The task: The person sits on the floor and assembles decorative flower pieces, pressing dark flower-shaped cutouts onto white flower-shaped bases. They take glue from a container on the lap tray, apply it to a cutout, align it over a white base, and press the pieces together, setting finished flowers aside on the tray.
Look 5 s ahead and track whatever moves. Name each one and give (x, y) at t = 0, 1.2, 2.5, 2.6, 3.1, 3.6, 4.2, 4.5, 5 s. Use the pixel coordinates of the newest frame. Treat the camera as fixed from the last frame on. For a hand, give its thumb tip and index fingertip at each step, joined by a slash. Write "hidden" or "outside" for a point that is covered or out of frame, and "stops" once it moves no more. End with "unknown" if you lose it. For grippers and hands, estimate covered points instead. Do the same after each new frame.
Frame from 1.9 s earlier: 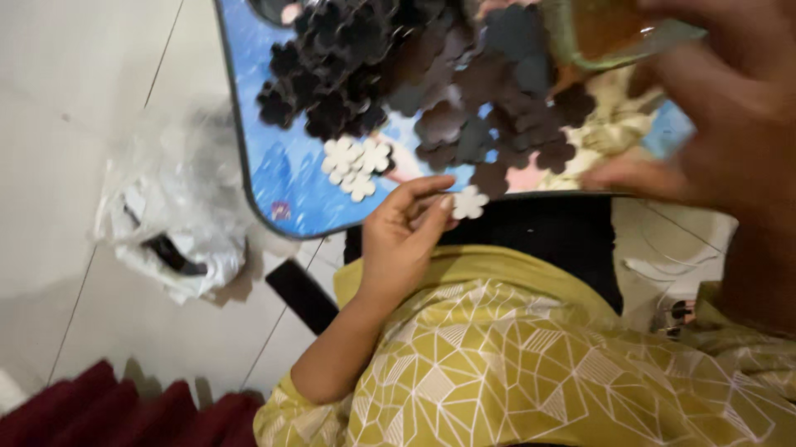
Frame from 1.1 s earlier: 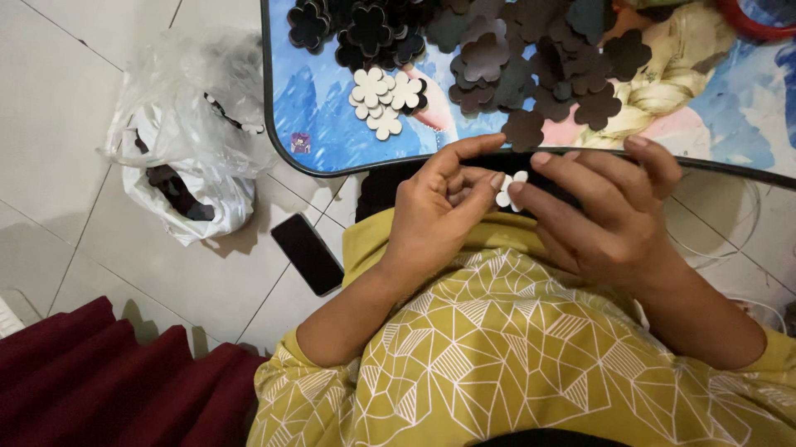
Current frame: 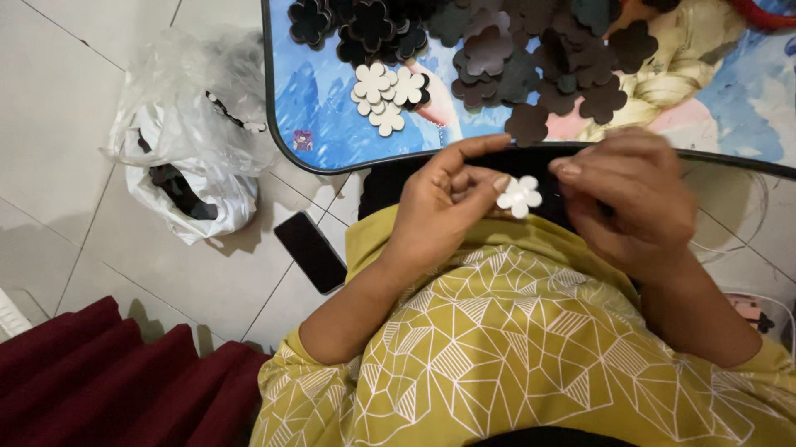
small black-and-white flower cutout: (519, 196) (656, 144) (656, 92) (682, 89) (649, 100) (632, 99) (700, 93) (707, 96) (722, 106)
brown flower cutout: hidden hidden (482, 122) (486, 112) hidden hidden (558, 63) (633, 26) hidden
left hand: (501, 183)/(504, 141) (601, 48)/(604, 23) (464, 125)/(465, 100) (464, 117)/(462, 88) (544, 125)/(551, 95) (542, 77)/(540, 60) (534, 97)/(537, 76) (601, 68)/(615, 28) (585, 108)/(600, 62)
right hand: (561, 183)/(563, 170) (678, 154)/(720, 117) (672, 109)/(692, 66) (699, 109)/(720, 71) (670, 111)/(685, 58) (654, 109)/(665, 50) (717, 102)/(734, 39) (730, 105)/(742, 53) (745, 119)/(767, 66)

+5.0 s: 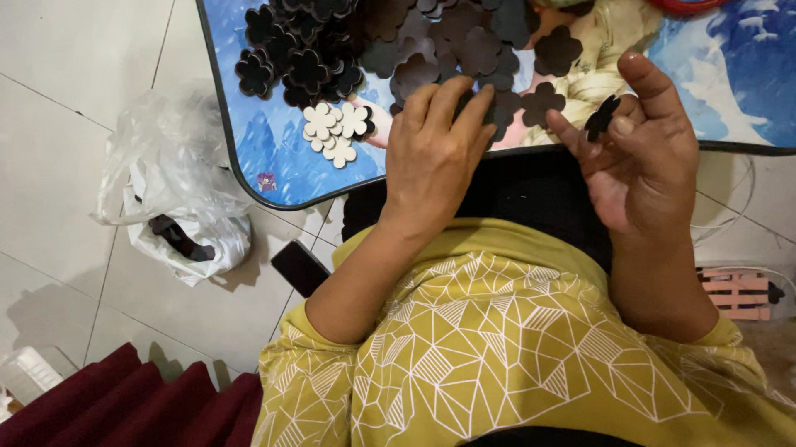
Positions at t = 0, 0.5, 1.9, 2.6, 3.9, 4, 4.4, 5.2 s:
small black-and-white flower cutout: (601, 118) (578, 120) (480, 201) (463, 216) (460, 209) (460, 208) (459, 206) (460, 201)
brown flower cutout: hidden (479, 127) (452, 199) (459, 209) (460, 206) (459, 206) (458, 205) (461, 198)
left hand: (488, 133)/(487, 94) (469, 116)/(463, 102) (437, 198)/(447, 165) (445, 207)/(459, 167) (454, 215)/(450, 164) (452, 213)/(450, 161) (451, 208)/(446, 158) (464, 215)/(447, 151)
right hand: (619, 128)/(631, 79) (600, 129)/(615, 77) (499, 192)/(501, 144) (481, 214)/(471, 161) (473, 207)/(465, 156) (475, 204)/(466, 155) (480, 203)/(475, 150) (482, 204)/(477, 151)

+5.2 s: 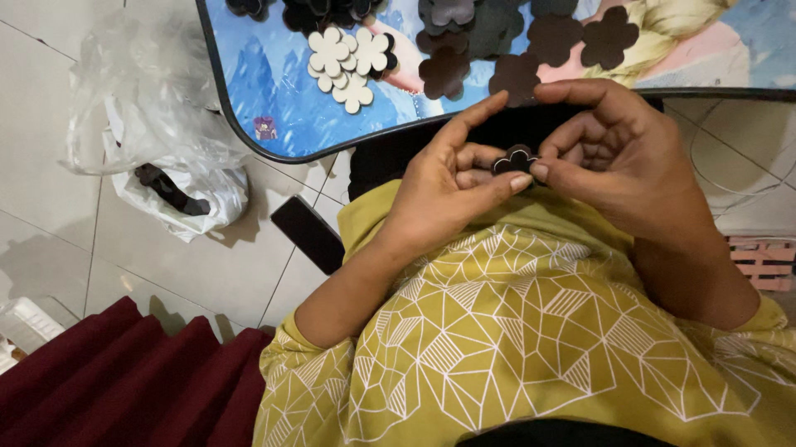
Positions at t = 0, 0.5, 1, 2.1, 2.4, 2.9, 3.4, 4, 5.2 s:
small black-and-white flower cutout: (514, 165) (518, 172) (543, 161) (564, 163) (555, 170) (453, 25) hidden hidden hidden
brown flower cutout: (515, 161) (519, 169) (543, 160) (565, 160) (555, 167) (453, 25) hidden hidden hidden
left hand: (518, 183)/(501, 98) (525, 189)/(511, 110) (528, 168)/(491, 76) (560, 204)/(499, 73) (551, 199)/(502, 94) (438, 50)/outside outside outside (496, 75)/(490, 9)
right hand: (543, 171)/(544, 98) (540, 174)/(543, 99) (561, 165)/(576, 77) (587, 162)/(609, 70) (582, 176)/(607, 83) (596, 168)/(621, 87) (591, 167)/(609, 100) (599, 163)/(617, 99) (659, 108)/(719, 33)

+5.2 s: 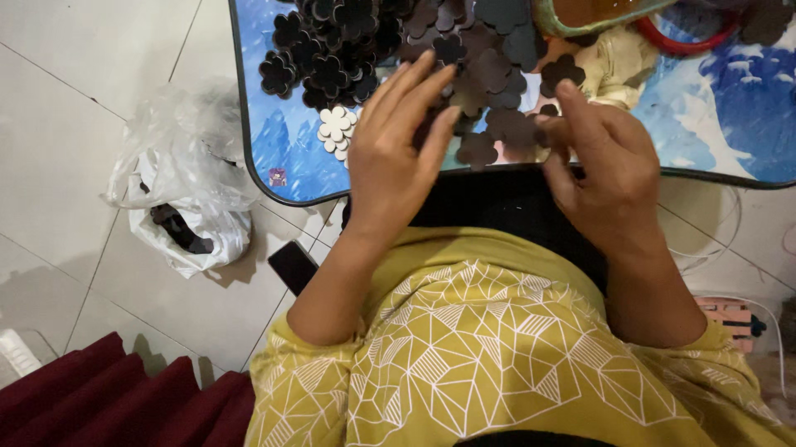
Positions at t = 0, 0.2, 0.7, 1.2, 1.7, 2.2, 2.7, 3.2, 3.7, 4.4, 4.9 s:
small black-and-white flower cutout: hidden hidden hidden hidden hidden (283, 102) (383, 126) (433, 157) (431, 163) (459, 186) (532, 177)
left hand: (451, 114)/(443, 72) (380, 141)/(371, 114) (343, 154)/(333, 137) (313, 122)/(290, 91) (306, 112)/(285, 88) (275, 113)/(267, 100) (365, 138)/(357, 106) (419, 168)/(414, 120) (413, 172)/(413, 123) (436, 186)/(443, 142) (471, 182)/(474, 162)
right hand: (570, 141)/(584, 88) (601, 138)/(651, 82) (600, 122)/(627, 61) (509, 51)/outside (500, 40)/outside (509, 50)/outside (521, 94)/(564, 27) (463, 182)/(436, 159) (455, 177)/(427, 163) (492, 176)/(505, 135) (555, 185)/(604, 137)

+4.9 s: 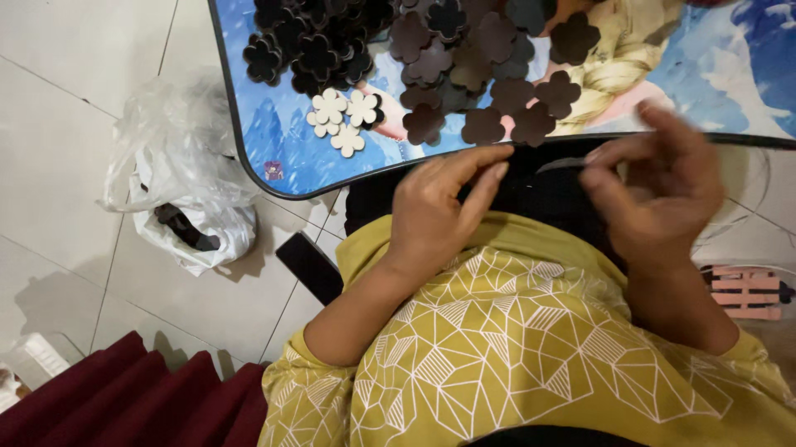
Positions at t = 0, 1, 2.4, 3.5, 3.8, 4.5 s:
small black-and-white flower cutout: (562, 166) (563, 183) (476, 211) (479, 197) stops
brown flower cutout: (532, 123) (499, 184) (474, 210) (479, 198) stops
left hand: (495, 177)/(497, 154) (490, 180)/(491, 166) (461, 207)/(475, 177) (473, 199)/(476, 164) (470, 196)/(471, 162) (482, 202)/(478, 162)
right hand: (588, 174)/(647, 117) (589, 179)/(593, 116) (494, 208)/(486, 154) (498, 195)/(493, 142) (510, 180)/(508, 134) (505, 198)/(504, 142)

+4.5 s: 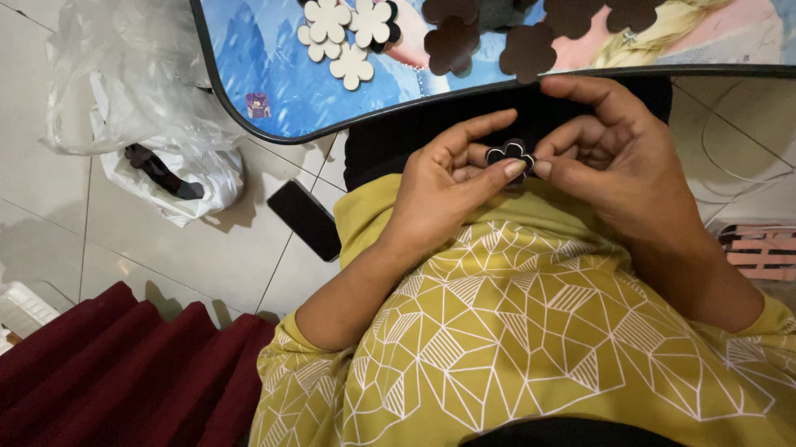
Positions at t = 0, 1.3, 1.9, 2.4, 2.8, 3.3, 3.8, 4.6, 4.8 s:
small black-and-white flower cutout: (510, 161) (516, 158) (508, 159) (522, 166) stops
brown flower cutout: (511, 161) (517, 157) (510, 158) (522, 169) (521, 162) (526, 165) (526, 155) (518, 164) (523, 163)
left hand: (514, 171)/(512, 115) (506, 162)/(501, 109) (501, 162)/(494, 109) (508, 170)/(512, 128) (515, 179)/(518, 133) (521, 178)/(518, 152) (519, 166)/(511, 138) (506, 171)/(496, 135) (510, 171)/(501, 132)
right hand: (545, 167)/(552, 89) (542, 159)/(551, 82) (536, 159)/(543, 80) (544, 157)/(544, 78) (546, 154)/(543, 81) (552, 154)/(549, 84) (545, 175)/(558, 85) (540, 195)/(558, 88) (546, 184)/(559, 88)

